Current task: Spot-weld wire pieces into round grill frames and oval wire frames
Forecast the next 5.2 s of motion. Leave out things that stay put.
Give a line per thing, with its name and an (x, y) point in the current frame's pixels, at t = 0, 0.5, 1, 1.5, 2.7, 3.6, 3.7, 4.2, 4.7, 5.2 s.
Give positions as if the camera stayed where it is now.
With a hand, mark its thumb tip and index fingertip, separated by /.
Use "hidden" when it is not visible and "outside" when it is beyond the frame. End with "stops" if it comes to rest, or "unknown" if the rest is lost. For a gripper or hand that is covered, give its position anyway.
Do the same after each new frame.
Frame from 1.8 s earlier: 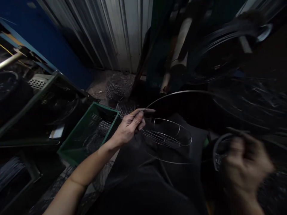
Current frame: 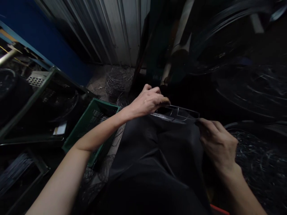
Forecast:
oval wire basket frame: (174, 115) (169, 126) (166, 114) (167, 104) (164, 90) (162, 90) (163, 90) (162, 88) (163, 89) (168, 89)
oval wire ring: (175, 113) (170, 122) (166, 113) (167, 102) hidden hidden hidden hidden hidden hidden
left hand: (166, 105)/(168, 104) (163, 113)/(165, 112) (155, 106)/(159, 106) (156, 94)/(160, 95) (154, 83)/(159, 83) (155, 82)/(160, 82) (155, 82)/(160, 82) (156, 81)/(160, 81) (156, 81)/(159, 80) (156, 82)/(155, 76)
right hand: (199, 126)/(196, 119) (195, 131)/(185, 121) (190, 118)/(183, 112) (192, 107)/(182, 101) (181, 89)/(179, 87) (181, 88)/(178, 86) (181, 88)/(178, 86) (181, 87)/(179, 85) (190, 86)/(188, 84) (186, 91)/(181, 89)

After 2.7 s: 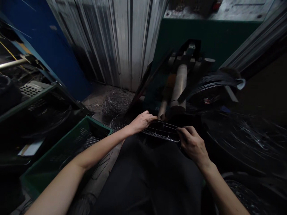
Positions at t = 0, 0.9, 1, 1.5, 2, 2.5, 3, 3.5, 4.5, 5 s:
oval wire basket frame: (162, 131) (162, 130) (162, 130) (161, 128) (161, 128) (165, 131) (158, 139) (161, 132) (161, 130) (161, 129)
left hand: (153, 120)/(158, 120) (154, 119)/(158, 119) (154, 118)/(158, 119) (155, 117)/(159, 118) (154, 117)/(158, 117) (155, 120)/(155, 114) (155, 132)/(155, 126) (158, 125)/(159, 112) (159, 122)/(160, 108) (160, 122)/(159, 109)
right hand: (179, 132)/(176, 129) (179, 131)/(175, 128) (179, 130)/(176, 127) (178, 129)/(176, 126) (187, 130)/(184, 127) (183, 135)/(179, 131) (176, 137)/(168, 133) (174, 129)/(175, 131) (172, 124)/(173, 125) (186, 134)/(184, 133)

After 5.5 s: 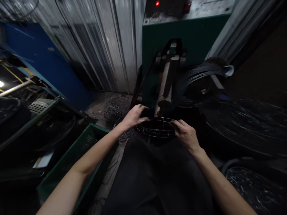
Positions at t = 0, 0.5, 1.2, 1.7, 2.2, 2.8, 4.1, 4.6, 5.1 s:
left hand: (149, 120)/(148, 110) (154, 124)/(155, 118) (154, 122)/(155, 117) (153, 121)/(154, 114) (152, 121)/(151, 111) (154, 124)/(155, 119) (153, 121)/(154, 116) (150, 119)/(151, 110) (143, 138)/(143, 138)
right hand: (172, 125)/(169, 124) (161, 123)/(168, 126) (163, 119)/(166, 122) (172, 121)/(173, 119) (175, 125)/(172, 125) (162, 123)/(167, 124) (163, 119)/(165, 120) (196, 131)/(197, 124) unknown

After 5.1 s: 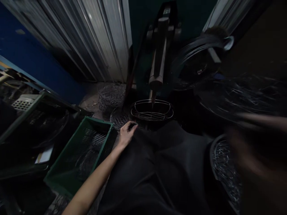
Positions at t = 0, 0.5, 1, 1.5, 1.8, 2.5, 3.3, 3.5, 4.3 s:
oval wire basket frame: (152, 111) (153, 111) (153, 127) (151, 121) (150, 116) (148, 111) (151, 110) (151, 111) (148, 118)
left hand: (137, 124)/(137, 124) (139, 119)/(139, 118) (150, 123)/(151, 118) (146, 114)/(147, 114) (144, 106)/(146, 104) (141, 101)/(146, 98) (145, 100)/(146, 98) (146, 101)/(146, 100) (144, 112)/(145, 108)

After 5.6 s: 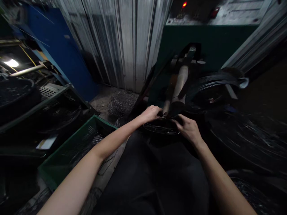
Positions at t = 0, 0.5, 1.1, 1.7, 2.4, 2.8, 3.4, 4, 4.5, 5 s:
oval wire basket frame: (161, 125) (164, 125) (168, 128) (163, 130) (161, 126) (159, 127) (164, 126) (165, 129) (164, 128) (162, 125)
right hand: (173, 119)/(174, 121) (190, 125)/(189, 124) (191, 128)/(188, 127) (176, 123)/(173, 125) (174, 120)/(172, 122) (171, 119)/(169, 120) (188, 127)/(186, 126) (179, 127)/(174, 126) (173, 124)/(174, 125) (172, 119)/(173, 120)

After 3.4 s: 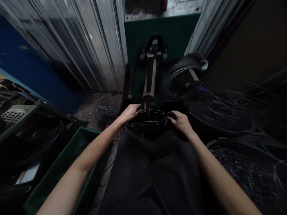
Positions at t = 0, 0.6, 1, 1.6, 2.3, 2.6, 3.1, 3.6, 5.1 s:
oval wire basket frame: (147, 121) (147, 123) (147, 123) (144, 121) (149, 121) (150, 134) (157, 144) (158, 144) (148, 129)
left hand: (143, 110)/(142, 110) (143, 117)/(144, 110) (144, 118)/(144, 114) (143, 114)/(144, 111) (142, 115)/(141, 113) (139, 128)/(139, 125) (150, 145)/(152, 141) (149, 142)/(152, 143) (144, 126)/(140, 116)
right hand: (167, 116)/(166, 116) (158, 118)/(155, 119) (153, 117)/(154, 117) (151, 112)/(153, 113) (174, 115)/(172, 114) (171, 128)/(167, 128) (168, 143)/(166, 144) (171, 144)/(165, 145) (162, 122)/(156, 124)

